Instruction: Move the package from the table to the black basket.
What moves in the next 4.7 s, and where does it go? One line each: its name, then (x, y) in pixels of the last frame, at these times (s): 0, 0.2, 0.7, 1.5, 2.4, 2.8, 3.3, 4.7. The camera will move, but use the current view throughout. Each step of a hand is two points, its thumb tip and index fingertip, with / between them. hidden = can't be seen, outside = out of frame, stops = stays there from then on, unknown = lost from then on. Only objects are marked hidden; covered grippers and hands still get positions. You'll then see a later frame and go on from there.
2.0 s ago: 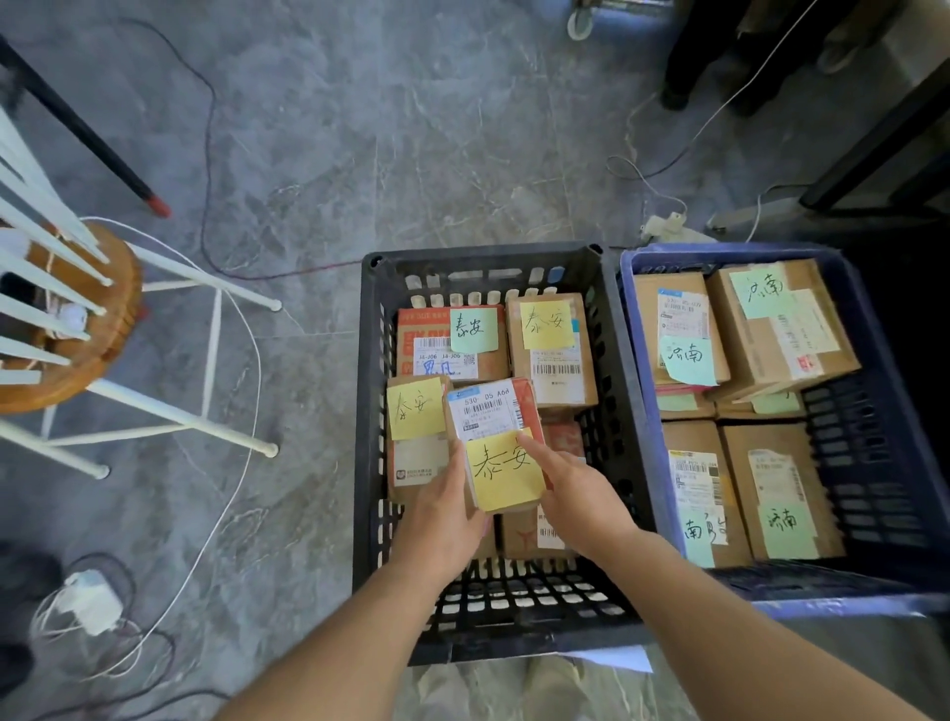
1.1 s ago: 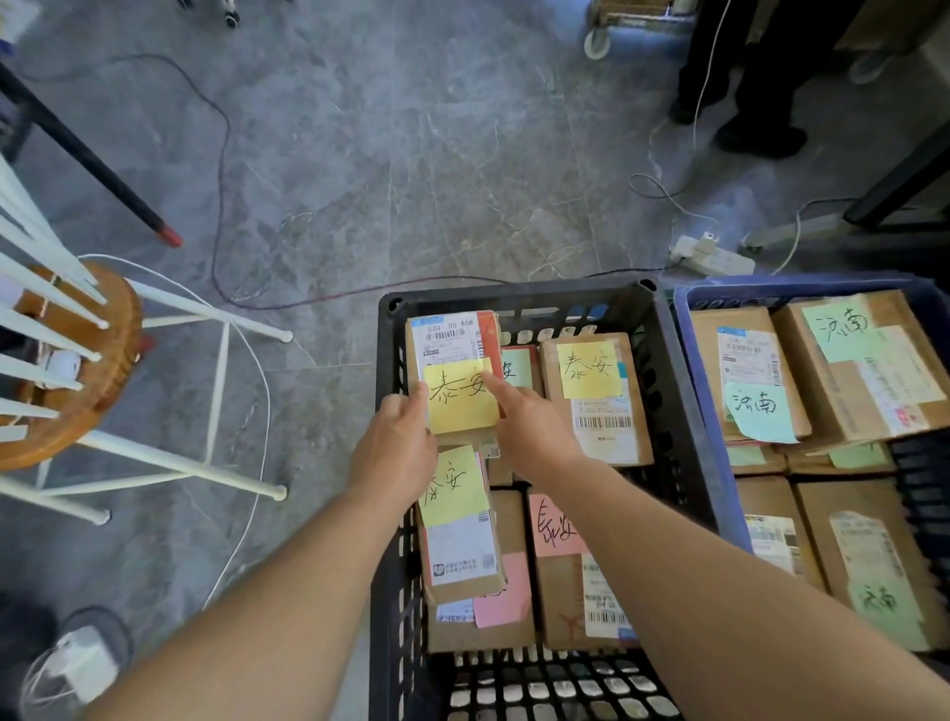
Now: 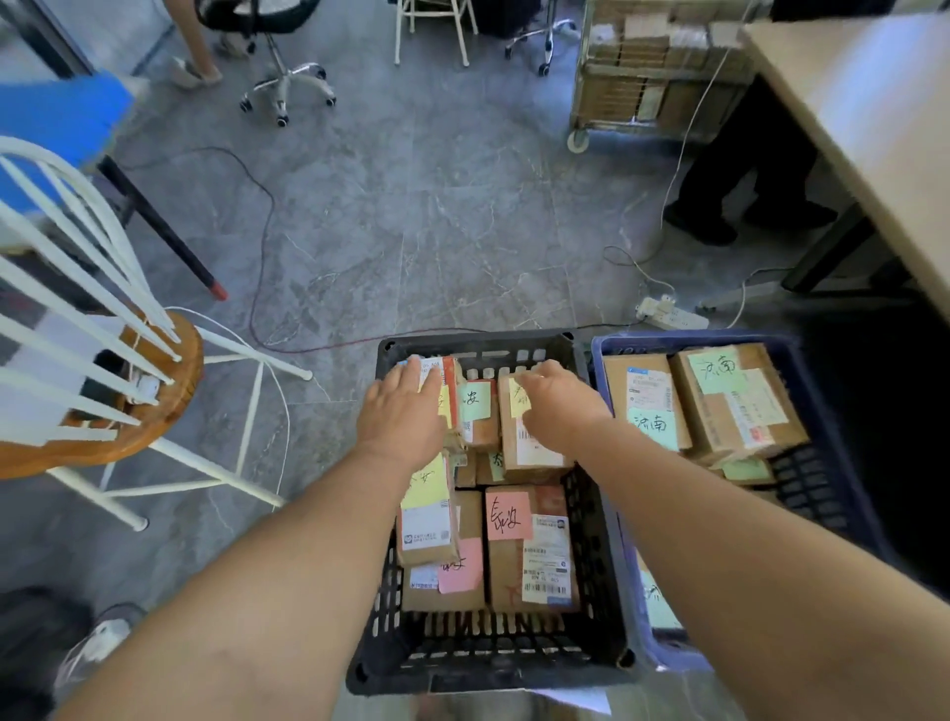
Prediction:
left hand: (439, 408)/(432, 354) (497, 419)/(484, 352) (659, 510)/(646, 387) unknown
right hand: (538, 407)/(520, 370) (579, 410)/(562, 365) (682, 537)/(762, 434) unknown

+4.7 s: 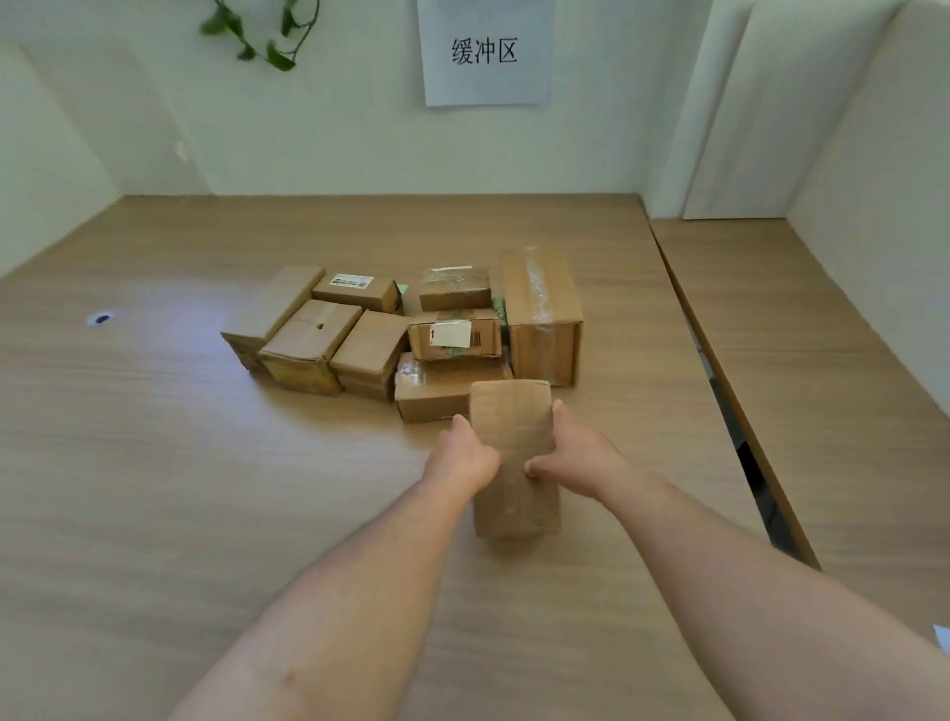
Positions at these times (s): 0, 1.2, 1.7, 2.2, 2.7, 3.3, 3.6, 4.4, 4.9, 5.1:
narrow cardboard box with green note: (514, 456) outside outside outside outside hidden outside outside outside outside
left hand: (494, 453)/(468, 426) outside outside outside outside unknown
right hand: (523, 465)/(558, 395) outside outside outside outside outside outside outside outside outside

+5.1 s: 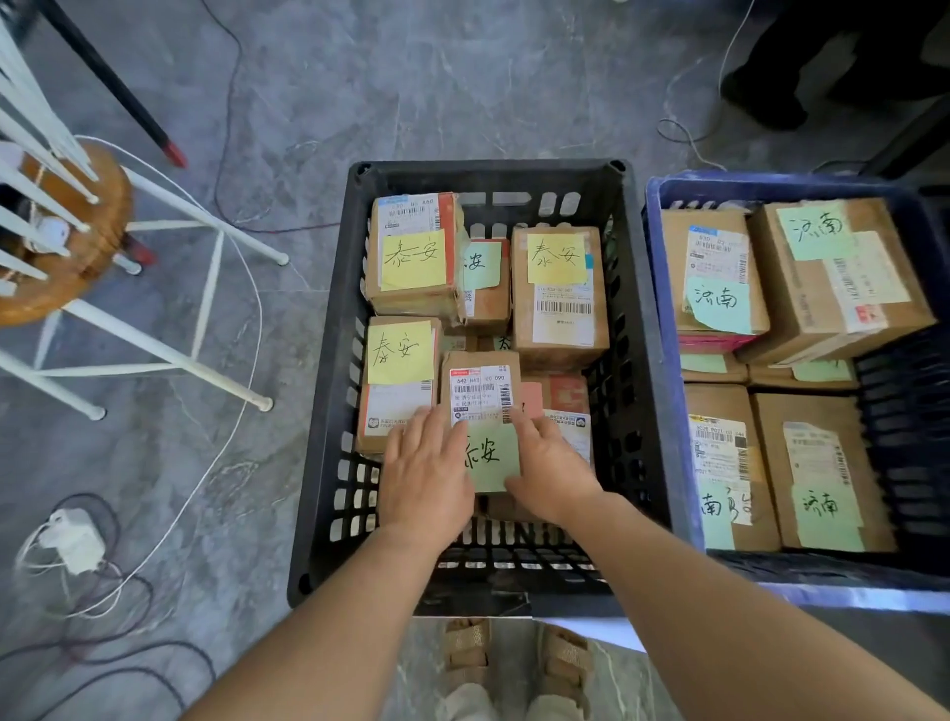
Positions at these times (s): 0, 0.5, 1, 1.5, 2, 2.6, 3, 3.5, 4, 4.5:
narrow cardboard box with green note: (482, 418) (478, 417) (476, 403) (474, 390) stops
left hand: (468, 463)/(463, 406) (476, 481)/(474, 420) (593, 441)/(591, 331) outside unknown
right hand: (515, 476)/(513, 400) (530, 475)/(512, 421) (696, 461)/(688, 369) outside unknown

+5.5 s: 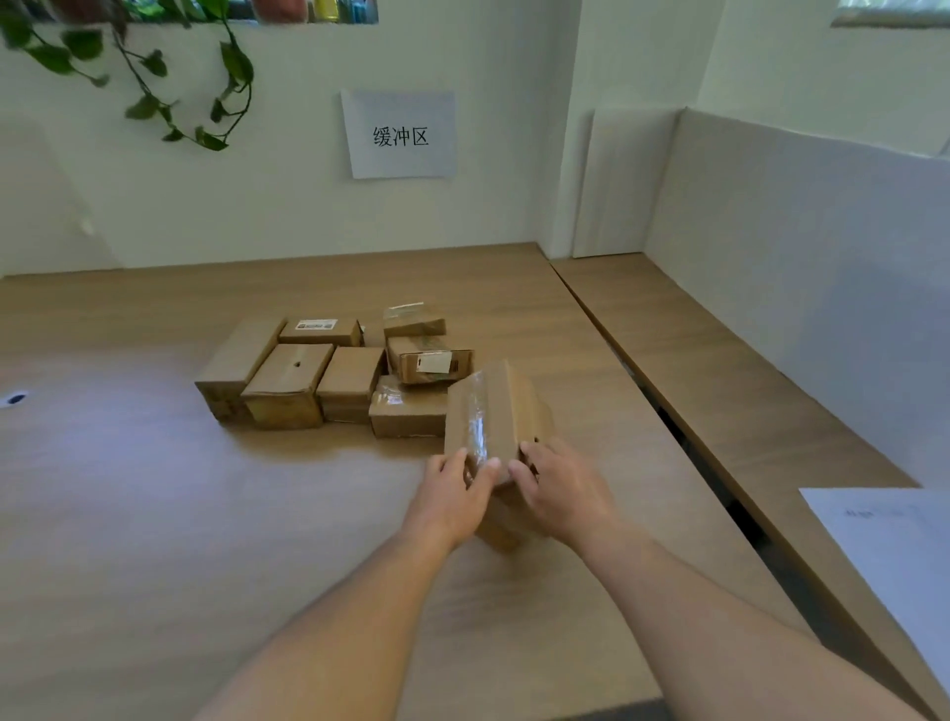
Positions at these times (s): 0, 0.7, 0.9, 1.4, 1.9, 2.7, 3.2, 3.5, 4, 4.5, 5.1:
large taped cardboard box with green note: (499, 443) (486, 480) (457, 501) (307, 566) (7, 714) hidden hidden hidden hidden hidden hidden
left hand: (496, 456)/(467, 443) (470, 480)/(437, 476) (431, 498)/(409, 470) (265, 517)/(199, 553) outside unknown
right hand: (513, 456)/(522, 448) (517, 520)/(542, 491) (495, 491)/(511, 470) (324, 512)/(349, 481) (6, 605)/(75, 622) unknown

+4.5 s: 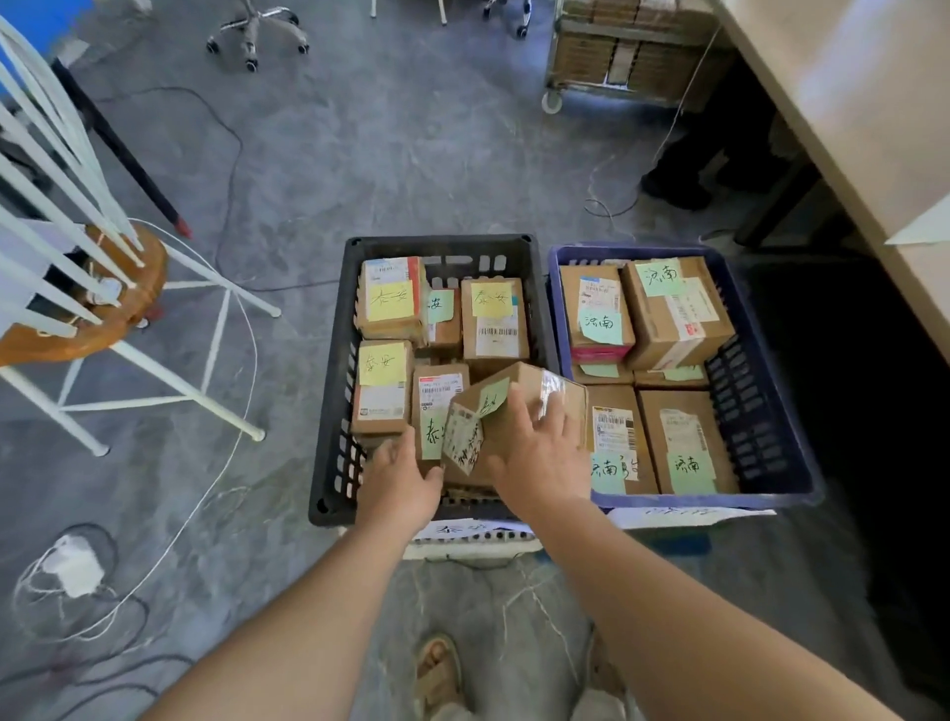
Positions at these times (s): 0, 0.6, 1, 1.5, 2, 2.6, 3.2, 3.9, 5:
large taped cardboard box with green note: (509, 428) (513, 419) (549, 415) (531, 394) (661, 358) (512, 301) (437, 361) (413, 451) (443, 308)
left hand: (436, 459)/(404, 417) (482, 453)/(424, 422) (511, 455)/(457, 388) (485, 431)/(434, 363) (610, 393)/(568, 320) (471, 342)/(426, 281) (387, 399)/(350, 337) (369, 489)/(327, 422) (399, 340)/(362, 286)
right hand: (489, 450)/(515, 381) (606, 441)/(599, 356) (612, 432)/(601, 408) (598, 411)/(585, 383) (739, 383)/(729, 353) (582, 322)/(569, 289) (500, 367)/(499, 352) (479, 464)/(475, 446) (505, 325)/(502, 300)

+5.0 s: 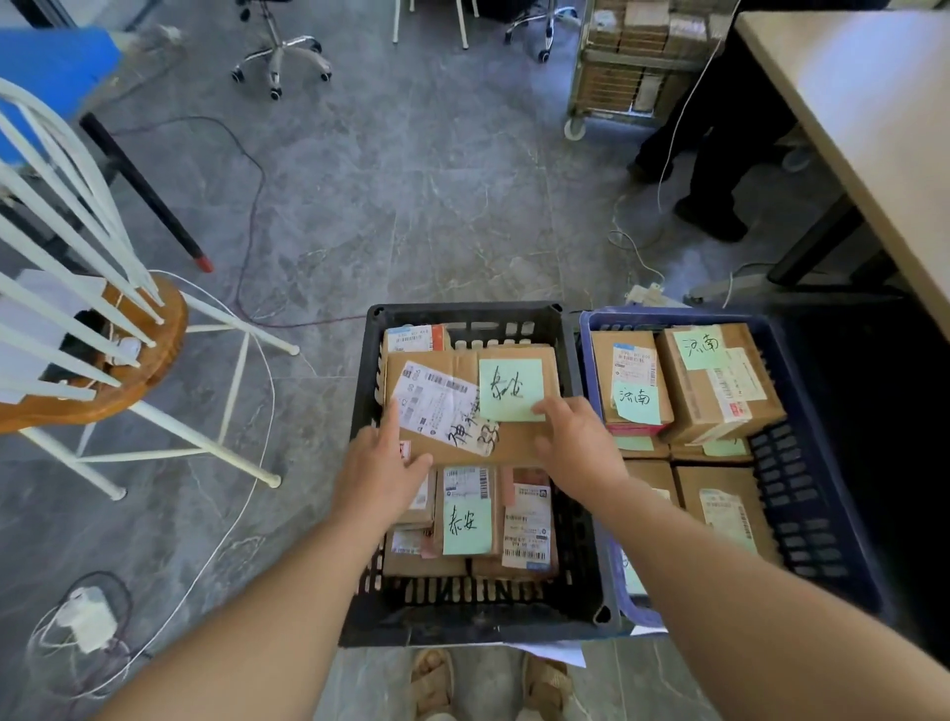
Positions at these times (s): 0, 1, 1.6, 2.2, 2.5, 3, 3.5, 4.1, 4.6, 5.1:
narrow cardboard box with green note: (468, 508) (468, 508) (466, 496) (482, 494) (414, 469) (393, 453) (406, 452) stops
large taped cardboard box with green note: (472, 404) (488, 348) (488, 348) (488, 348) (488, 348) (488, 348) (488, 343) (500, 353) (504, 447) (511, 473)
left hand: (426, 444)/(387, 384) (434, 479)/(416, 456) (450, 540)/(437, 524) (459, 546)/(448, 502) (396, 524)/(383, 486) (377, 499)/(356, 466) (453, 348)/(419, 319) (444, 371)/(422, 322) (457, 495)/(433, 426) (460, 513)/(441, 440)
right hand: (541, 431)/(536, 398) (532, 437)/(525, 409) (482, 533)/(483, 490) (504, 546)/(503, 490) (440, 517)/(434, 465) (426, 505)/(414, 454) (548, 345)/(557, 339) (552, 353)/(553, 324) (556, 447)/(562, 417) (560, 489)/(565, 452)

